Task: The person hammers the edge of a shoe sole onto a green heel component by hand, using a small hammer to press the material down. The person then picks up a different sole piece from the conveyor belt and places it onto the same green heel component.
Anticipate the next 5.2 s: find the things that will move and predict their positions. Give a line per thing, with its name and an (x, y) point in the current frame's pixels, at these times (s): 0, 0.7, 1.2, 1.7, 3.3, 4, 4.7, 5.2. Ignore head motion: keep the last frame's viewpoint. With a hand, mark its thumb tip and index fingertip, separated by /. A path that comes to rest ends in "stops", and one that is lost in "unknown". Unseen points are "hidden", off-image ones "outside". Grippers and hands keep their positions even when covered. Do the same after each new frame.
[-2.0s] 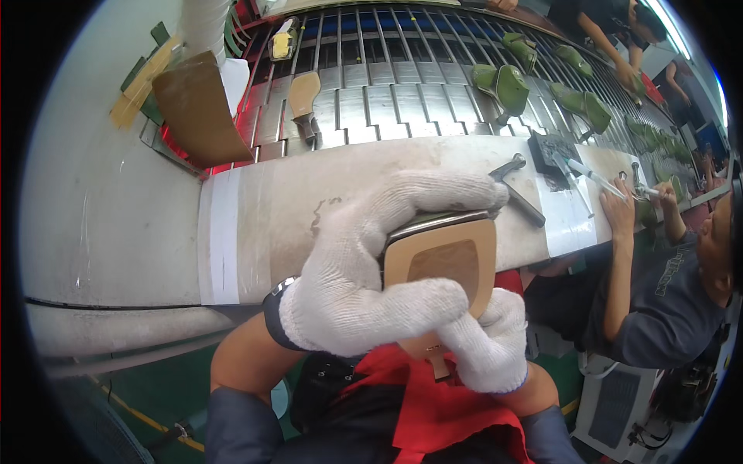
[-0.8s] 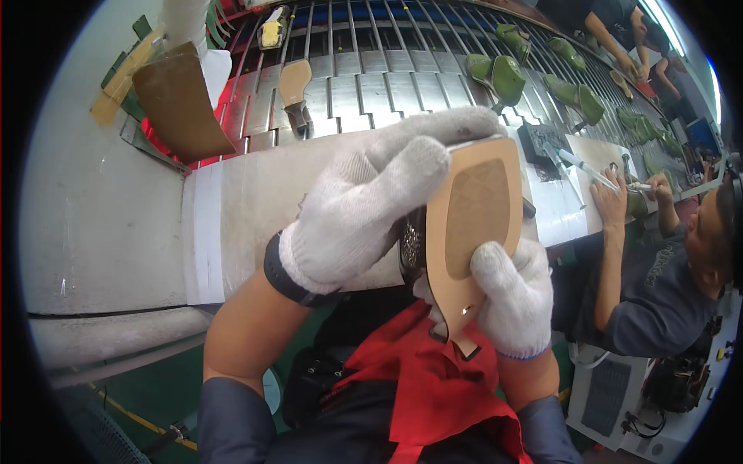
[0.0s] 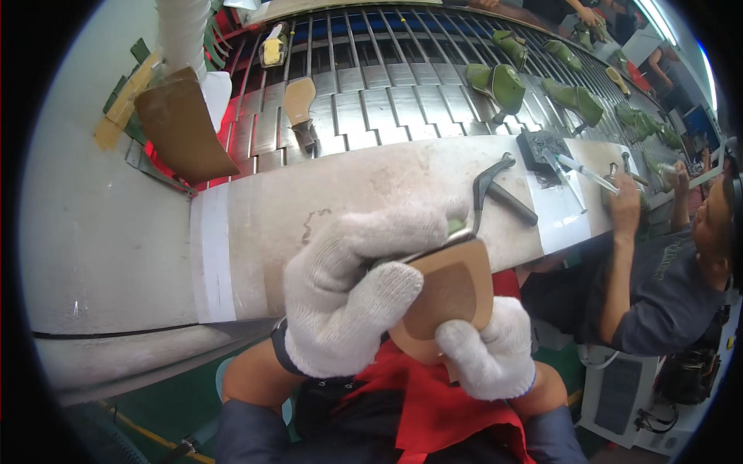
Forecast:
green high-heeled shoe with tan sole and silver heel: (441, 290) (362, 285) (363, 246) (393, 218) (371, 225) (360, 241) (395, 260) (398, 257)
left hand: (407, 272)/(415, 229) (305, 234)/(285, 214) (309, 251)/(288, 226) (350, 265)/(349, 243) (341, 142)/(398, 173) (361, 153)/(385, 173) (417, 147)/(427, 159) (409, 172)/(417, 148)
right hand: (433, 321)/(421, 323) (360, 336)/(387, 328) (367, 286)/(395, 285) (412, 264)/(410, 246) (406, 239)/(378, 199) (377, 208)/(364, 173) (403, 188)/(431, 182) (408, 212)/(423, 202)

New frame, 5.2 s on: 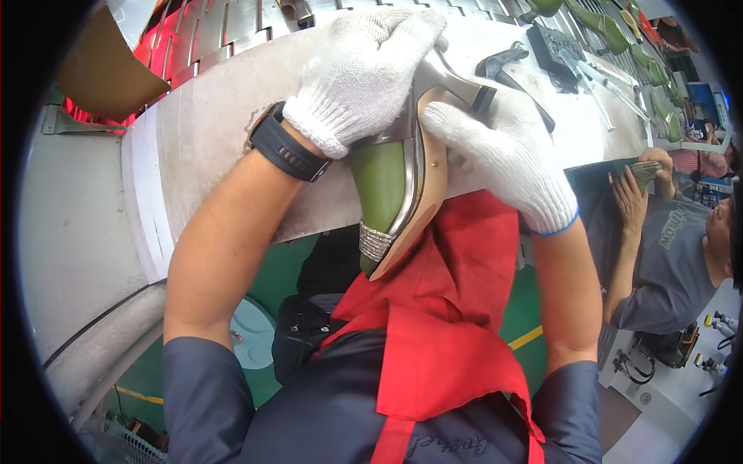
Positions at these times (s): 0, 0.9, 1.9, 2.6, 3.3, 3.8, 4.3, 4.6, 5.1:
green high-heeled shoe with tan sole and silver heel: (404, 168) (341, 126) (329, 171) (343, 148) (370, 128) (374, 120) (372, 118) (367, 119) (356, 128)
small black cobbler's hammer: (502, 72) (502, 72) (502, 72) (502, 72) (505, 163) (498, 156) (503, 78) (506, 91) (448, 210)
left hand: (421, 59)/(432, 31) (317, 99)/(274, 44) (342, 221)/(298, 147) (355, 239)/(304, 131) (358, 167)/(376, 60) (349, 184)/(381, 76) (350, 188)/(383, 75) (347, 177)/(380, 67) (357, 181)/(354, 70)
right hand: (426, 110)/(435, 98) (365, 121)/(378, 70) (358, 179)/(336, 113) (411, 94)/(413, 51) (458, 142)/(461, 104) (457, 160)/(445, 105) (461, 62)/(438, 59) (454, 77)/(420, 62) (375, 201)/(382, 139)

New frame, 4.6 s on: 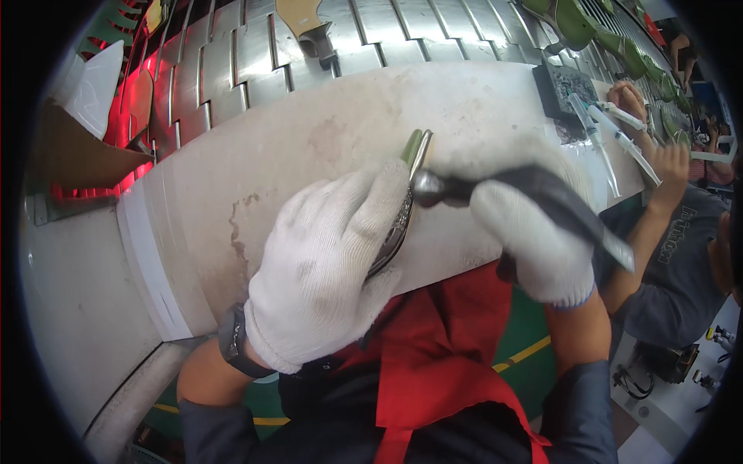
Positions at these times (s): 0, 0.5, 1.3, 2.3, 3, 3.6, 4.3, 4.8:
green high-heeled shoe with tan sole and silver heel: (392, 215) (382, 226) (355, 251) (359, 214) (199, 210) (333, 355) (254, 272) (251, 265)
small black cobbler's hammer: (528, 197) (458, 328) (396, 371) (514, 184) (488, 183) outside (399, 374) (368, 388)
left hand: (373, 264)/(404, 167) (383, 268)/(379, 172) (355, 308)/(322, 210) (361, 237)/(357, 151) (319, 270)/(146, 20) (409, 344)/(384, 293) (314, 317)/(272, 312) (310, 322)/(280, 317)
right hand: (479, 189)/(444, 157) (401, 308)/(409, 269) (358, 347)/(354, 326) (458, 147)/(428, 139) (461, 144)/(440, 148) outside (380, 361)/(364, 334) (334, 385)/(310, 356)

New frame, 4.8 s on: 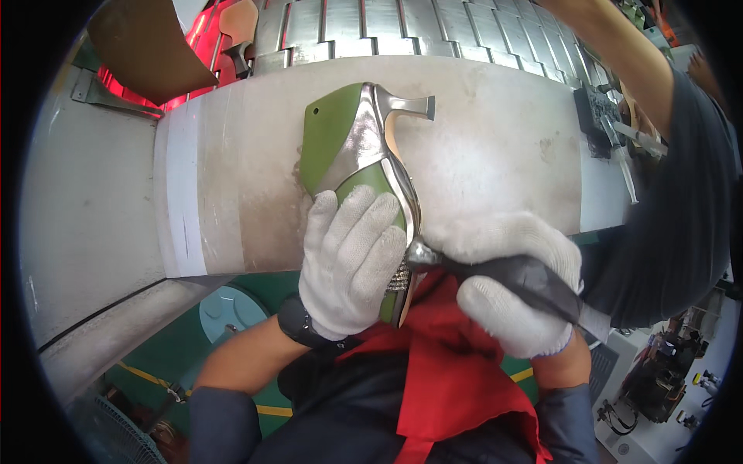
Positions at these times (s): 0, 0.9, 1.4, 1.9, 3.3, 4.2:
green high-heeled shoe with tan sole and silver heel: (367, 180) (407, 206) (412, 196) (351, 186) (344, 177) (355, 200)
small black cobbler's hammer: (511, 276) (477, 203) (457, 217) (466, 233) (494, 227) (449, 134)
left hand: (399, 254)/(396, 229) (373, 298)/(442, 255) (474, 287)/(522, 267) (374, 255)/(359, 200) (368, 257)/(361, 225) (389, 275)/(379, 256)
right hand: (459, 291)/(454, 248) (450, 174)/(450, 163) (441, 207)/(450, 179) (442, 209)/(458, 180) (436, 256)/(428, 212) (408, 177)/(392, 145)

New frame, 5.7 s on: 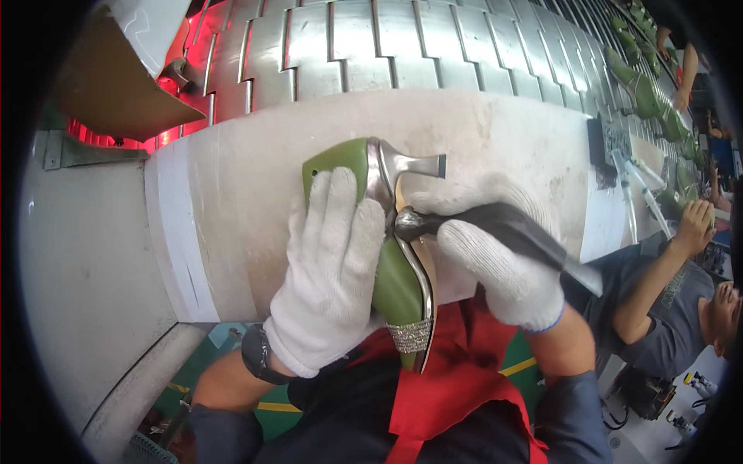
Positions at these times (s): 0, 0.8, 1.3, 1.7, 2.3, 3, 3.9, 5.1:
green high-heeled shoe with tan sole and silver heel: (383, 238) (386, 247) (386, 246) (393, 273) (523, 5) (511, 17) stops
small black cobbler's hammer: (499, 226) (595, 319) (601, 341) (532, 214) (560, 186) stops
loose tan sole with heel: (176, 64) (176, 64) (176, 64) (176, 64) (176, 64) (176, 64) (440, 98) (478, 85)
left hand: (384, 265)/(375, 193) (408, 265)/(444, 251) (403, 270)/(433, 244) (415, 277)/(448, 238) (471, 174)/(462, 128) (303, 28)/(252, 3) outside/(385, 18) outside
right hand: (434, 236)/(427, 203) (602, 338)/(596, 281) (557, 352)/(560, 317) (544, 233)/(566, 190) (534, 13)/(534, 11) (526, 208)/(519, 182) (441, 149)/(446, 86) (475, 125)/(499, 66)

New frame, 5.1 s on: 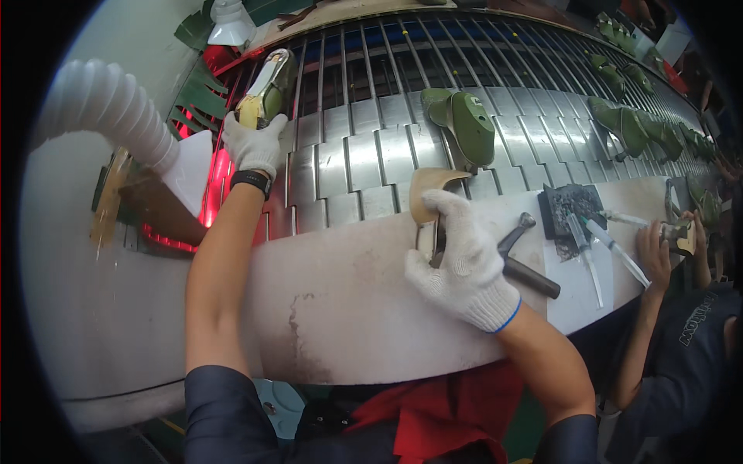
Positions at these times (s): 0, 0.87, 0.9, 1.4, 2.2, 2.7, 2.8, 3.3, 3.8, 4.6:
loose tan sole with heel: (432, 206) (408, 252) stops
green shoe last with rhinestone-strap upper, no outsole: (267, 90) (406, 428) (414, 428) (456, 439) (459, 437) (462, 437) (461, 434) (461, 429) (472, 436) (471, 425)
left hand: (279, 115)/(226, 112) (389, 444)/(402, 377) (397, 441)/(405, 367) (432, 426)/(441, 391) (434, 414)/(434, 413) (464, 405)/(467, 405) (462, 396)/(466, 395) (441, 406)/(438, 408) (456, 413)/(456, 413) (470, 397)/(469, 399)
right hand: (413, 247)/(423, 200) (399, 451)/(408, 377) (408, 450)/(419, 378) (489, 430)/(441, 404) (493, 416)/(444, 400) (496, 411)/(453, 391) (492, 412)/(450, 389) (492, 412)/(458, 386) (505, 406)/(485, 407) (504, 396)/(491, 379)

